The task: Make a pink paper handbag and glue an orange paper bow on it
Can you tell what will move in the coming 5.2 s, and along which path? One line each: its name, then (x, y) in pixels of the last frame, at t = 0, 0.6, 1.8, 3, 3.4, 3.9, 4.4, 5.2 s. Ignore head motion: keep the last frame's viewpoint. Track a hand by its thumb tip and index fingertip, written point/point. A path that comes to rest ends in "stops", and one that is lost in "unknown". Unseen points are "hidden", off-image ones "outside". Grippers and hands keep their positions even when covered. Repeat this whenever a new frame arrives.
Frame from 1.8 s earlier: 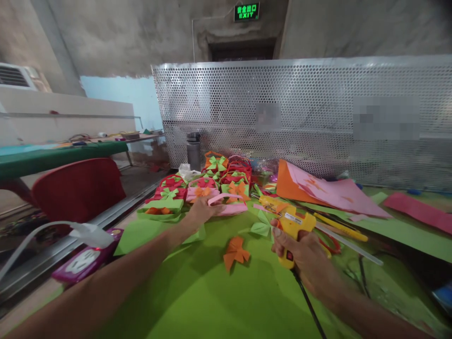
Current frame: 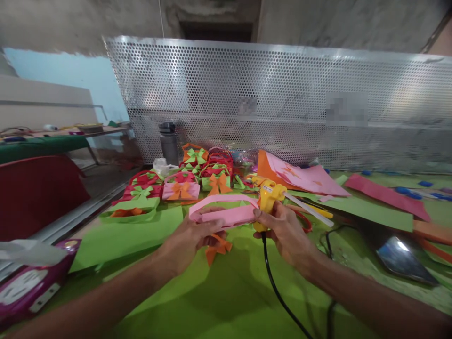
pink paper handbag: (226, 216) (226, 221) (230, 233) (225, 214) (226, 216) (228, 222) (239, 226) (222, 236)
yellow hot glue gun: (268, 199) (263, 203) (252, 220) (272, 199) (271, 203) (270, 204) (273, 200) (259, 203)
left hand: (227, 222)/(229, 213) (230, 224)/(228, 214) (220, 219)/(232, 229) (221, 225)/(227, 208) (225, 229)/(229, 210) (228, 234)/(232, 216) (225, 229)/(238, 221) (234, 229)/(243, 216)
right hand: (254, 208)/(256, 206) (249, 216)/(252, 211) (256, 227)/(262, 188) (251, 217)/(254, 209) (252, 222)/(253, 214) (249, 218)/(254, 215) (254, 213)/(254, 209) (241, 229)/(243, 226)

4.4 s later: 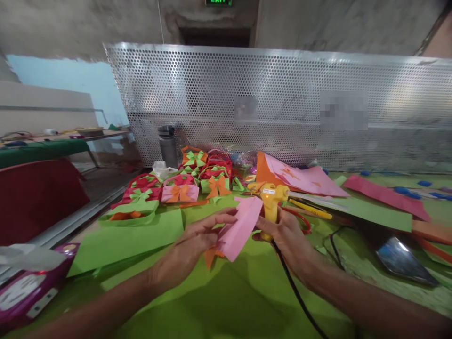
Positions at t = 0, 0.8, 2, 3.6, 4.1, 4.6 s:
pink paper handbag: (239, 228) (219, 242) (221, 260) (194, 232) stops
yellow hot glue gun: (270, 202) (257, 205) (258, 204) hidden hidden (255, 254)
left hand: (223, 231)/(236, 223) (232, 232)/(242, 218) (232, 257)/(245, 226) (202, 208)/(209, 215) (204, 213)/(213, 215) (204, 213)/(212, 217)
right hand: (252, 214)/(252, 210) (239, 231)/(241, 228) (245, 222)/(250, 210) unknown

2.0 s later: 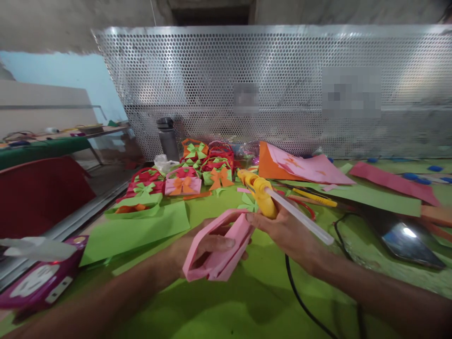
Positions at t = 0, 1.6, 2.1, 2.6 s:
pink paper handbag: (225, 248) (197, 222) stops
yellow hot glue gun: (261, 193) hidden hidden (259, 242)
left hand: (236, 245)/(248, 215) (204, 199)/(211, 206) (206, 204)/(215, 205) (206, 204)/(215, 207)

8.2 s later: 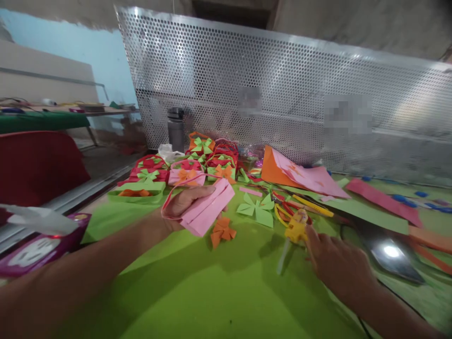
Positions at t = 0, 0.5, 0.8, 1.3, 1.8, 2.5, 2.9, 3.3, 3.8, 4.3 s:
pink paper handbag: (208, 208) (204, 202) (204, 200) (204, 203) (205, 202) (209, 213) (209, 213) (201, 201) (212, 225) (213, 235)
yellow hot glue gun: (297, 229) (311, 241) stops
orange paper bow: (222, 232) (222, 232) (223, 232) (222, 241) (221, 240) (232, 217) (232, 217) (238, 216) (230, 239) (228, 239)
left hand: (214, 190)/(226, 194) (209, 185)/(224, 188) (210, 183)/(224, 188) (209, 184)/(224, 189) (209, 184)/(225, 188) (216, 196)/(226, 202) (215, 196)/(226, 201) (208, 184)/(220, 191) (225, 206)/(230, 215) (230, 217)/(232, 220)
right hand: (316, 246)/(309, 234) (246, 230)/(245, 234) (232, 223)/(231, 222) (233, 225)/(232, 225) (251, 247)/(237, 247) (236, 215)/(231, 218) (227, 207)/(228, 213) (243, 213)/(246, 218) (234, 236)/(241, 240) (230, 234)/(231, 235)

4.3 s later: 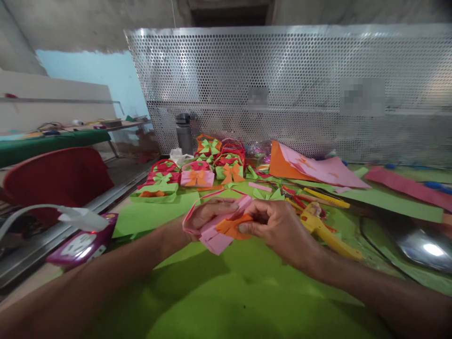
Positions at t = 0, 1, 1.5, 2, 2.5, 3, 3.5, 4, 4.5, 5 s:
left hand: (237, 209)/(240, 213) (245, 216)/(249, 213) (241, 211)/(244, 214) (241, 210)/(245, 214) (243, 214)/(251, 212) (242, 212)/(250, 210) (242, 209)/(245, 213) (238, 205)/(242, 210) stops
right hand: (238, 225)/(239, 226) (241, 225)/(244, 227) (240, 222)/(247, 205) (241, 221)/(246, 196) (244, 222)/(247, 186) (245, 222)/(246, 187) (242, 221)/(242, 226) (254, 220)/(236, 219) stops

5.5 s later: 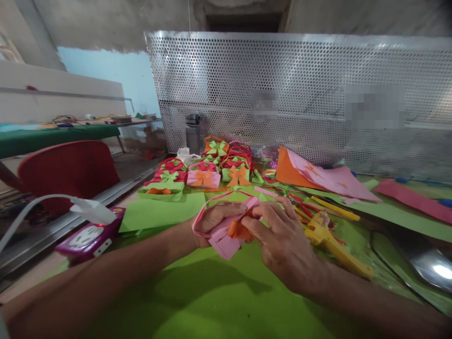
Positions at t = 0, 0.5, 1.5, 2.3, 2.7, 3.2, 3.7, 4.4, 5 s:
pink paper handbag: (230, 231) (231, 230) (229, 227) (233, 230) (252, 195) (256, 192) (254, 193) (258, 182) (253, 196)
orange paper bow: (241, 229) (240, 229) (242, 223) (241, 231) (257, 197) (261, 194) (258, 195) (256, 184) (254, 198)
left hand: (247, 208)/(252, 215) (245, 207)/(252, 216) (243, 205)/(251, 211) (242, 205)/(252, 214) (228, 184)/(246, 196) (228, 186)/(245, 197) (229, 187)/(244, 200) (233, 192)/(228, 202) (225, 181)/(231, 187)
right hand: (264, 227)/(242, 224) (266, 226)/(243, 226) (264, 216)/(248, 211) (254, 204)/(255, 212) (273, 178)/(274, 186) (277, 178)/(277, 185) (275, 179)/(275, 186) (280, 175)/(279, 180) (274, 181)/(272, 185)

